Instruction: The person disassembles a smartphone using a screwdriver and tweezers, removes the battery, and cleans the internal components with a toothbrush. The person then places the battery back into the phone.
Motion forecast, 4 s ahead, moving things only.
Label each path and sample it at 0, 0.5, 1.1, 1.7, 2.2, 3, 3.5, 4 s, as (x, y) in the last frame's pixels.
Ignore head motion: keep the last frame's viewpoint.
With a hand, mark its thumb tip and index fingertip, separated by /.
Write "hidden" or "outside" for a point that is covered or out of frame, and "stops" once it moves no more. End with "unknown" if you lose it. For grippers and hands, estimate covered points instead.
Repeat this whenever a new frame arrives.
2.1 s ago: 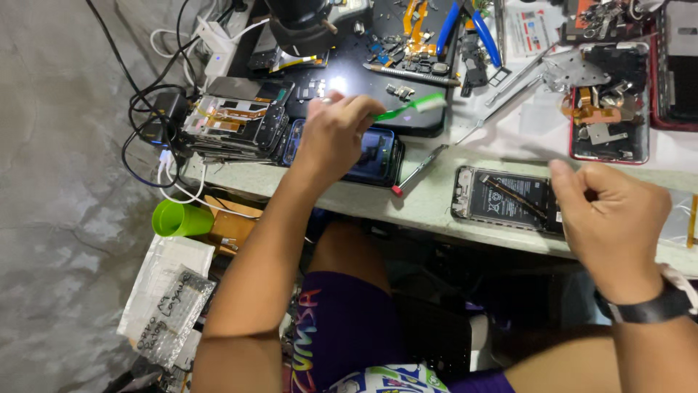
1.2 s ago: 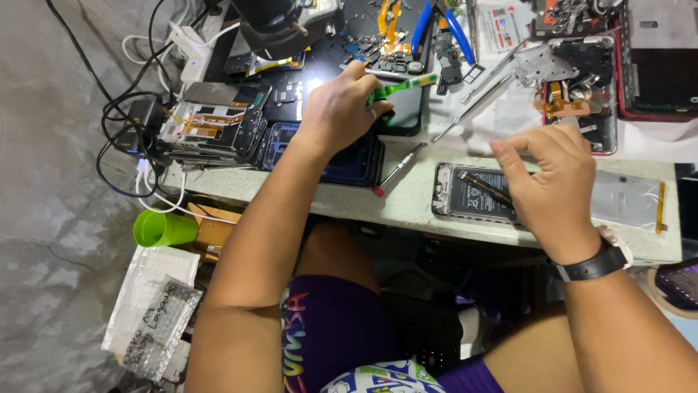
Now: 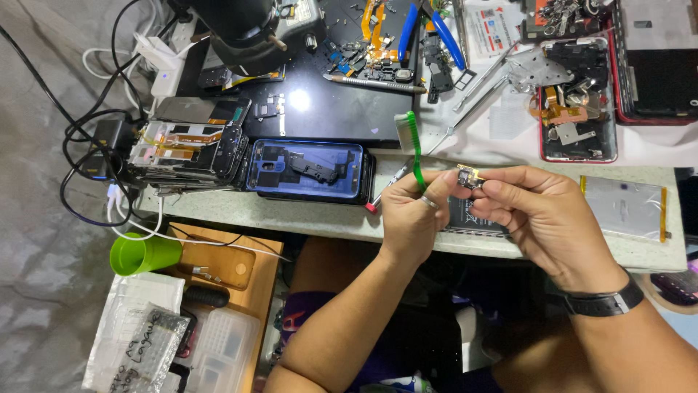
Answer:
green toothbrush: (418, 162) (423, 150) (424, 182) (427, 189) (421, 176) (447, 201) stops
small black circuit board: (469, 178) (506, 159) (503, 198) (490, 191) (499, 182) (513, 191) (505, 191) (509, 184)
left hand: (446, 177)/(456, 176) (418, 178)/(445, 177) (419, 207)/(420, 183) (417, 210)/(421, 185) (402, 202)/(414, 176) (421, 221)/(434, 198) stops
right hand: (497, 182)/(483, 177) (530, 171)/(529, 172) (531, 209)/(534, 208) (516, 198)/(519, 201) (517, 193)/(524, 194) (550, 188)/(533, 187) (523, 201)/(520, 179) (517, 190)/(512, 168)

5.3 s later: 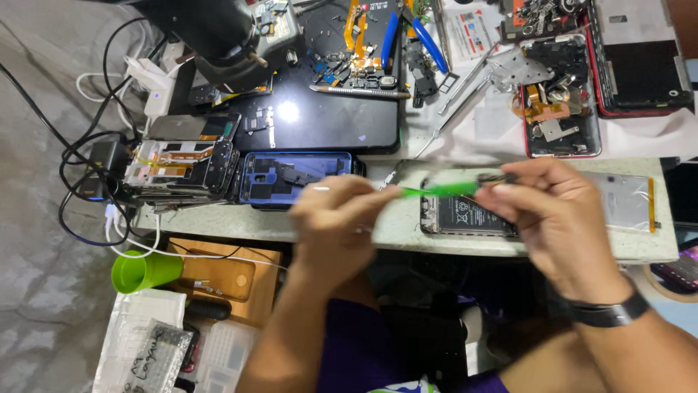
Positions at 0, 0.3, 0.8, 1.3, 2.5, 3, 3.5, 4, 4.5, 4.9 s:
green toothbrush: (412, 193) (389, 179) (393, 189) (390, 184) (444, 212) (425, 210) (441, 214) (449, 219) (424, 210) (437, 203)
small black circuit board: (496, 179) (512, 173) (505, 183) (515, 158) (497, 194) (491, 195) (496, 197) (496, 200) (493, 196) (491, 196)
left hand: (377, 205)/(402, 184) (372, 198)/(390, 176) (365, 205)/(389, 180) (372, 205)/(375, 182) (417, 238)/(431, 211) (409, 234)/(406, 221) (413, 238)/(421, 223) (421, 239)/(425, 228) (407, 236)/(401, 233) (410, 224)/(414, 222)
right hand: (504, 186)/(505, 172) (518, 182)/(522, 167) (509, 187)/(513, 171) (516, 171)/(527, 160) (492, 198)/(508, 204) (489, 199)/(510, 207) (491, 205)/(507, 211) (490, 202)/(505, 210) (494, 199)/(511, 208) (492, 201)/(511, 212)

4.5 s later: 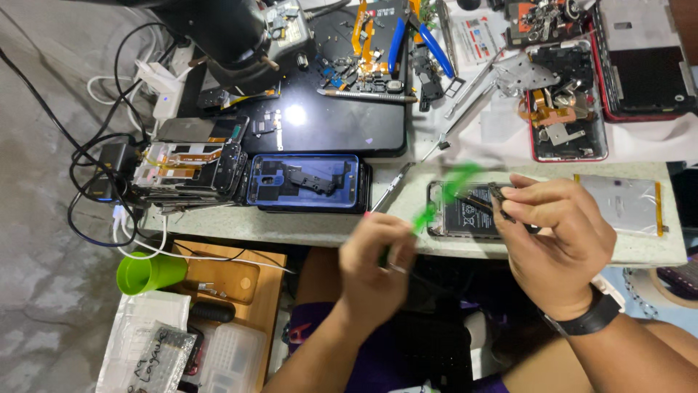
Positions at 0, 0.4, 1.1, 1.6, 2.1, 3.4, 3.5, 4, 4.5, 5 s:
green toothbrush: (430, 212) (442, 204) (462, 209) (429, 186) (458, 210) (437, 203) (416, 200) (450, 198) (399, 178) (417, 186)
small black circuit board: (498, 198) (497, 198) (512, 197) (505, 196) (506, 199) (506, 193) (504, 198) (466, 237) (466, 195) (490, 177)
left hand: (412, 237)/(406, 234) (415, 225)/(419, 224) (444, 233)/(441, 227) (412, 212)/(408, 210) (426, 237)/(433, 226) (404, 227)/(412, 224) (403, 214)/(396, 217) (452, 236)/(452, 219) (452, 202)/(446, 205) (402, 212)/(410, 177)
right hand: (499, 200)/(517, 209) (497, 202)/(517, 213) (499, 197)/(521, 206) (497, 199)/(517, 209) (496, 200)/(518, 210) (502, 206)/(511, 216) (502, 202)/(512, 212) (468, 238)/(477, 238) (481, 196)/(471, 189) (509, 170)/(496, 168)

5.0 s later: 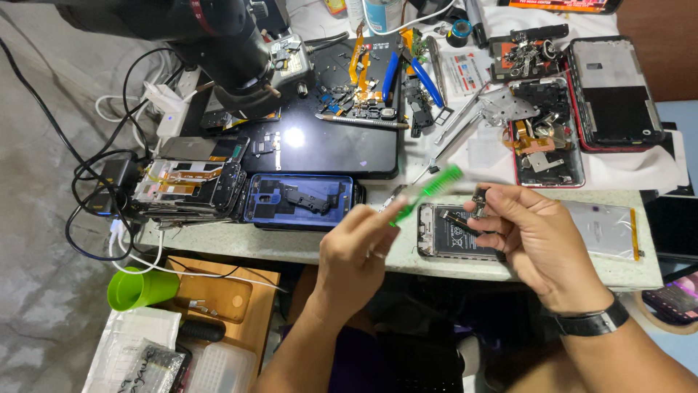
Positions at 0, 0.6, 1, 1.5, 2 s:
green toothbrush: (410, 207) (390, 188) (437, 229) (375, 183) (440, 227)
small black circuit board: (480, 201) (472, 202) (472, 208) (494, 191) (497, 192)
left hand: (395, 232)/(403, 199) (361, 222)/(386, 190) (396, 231)/(427, 222) (364, 213)/(366, 181) (399, 262)/(427, 227)
right hand: (497, 194)/(485, 193) (478, 218)/(469, 198) (478, 223)/(468, 200) (497, 204)/(496, 185) (501, 198)/(499, 177)

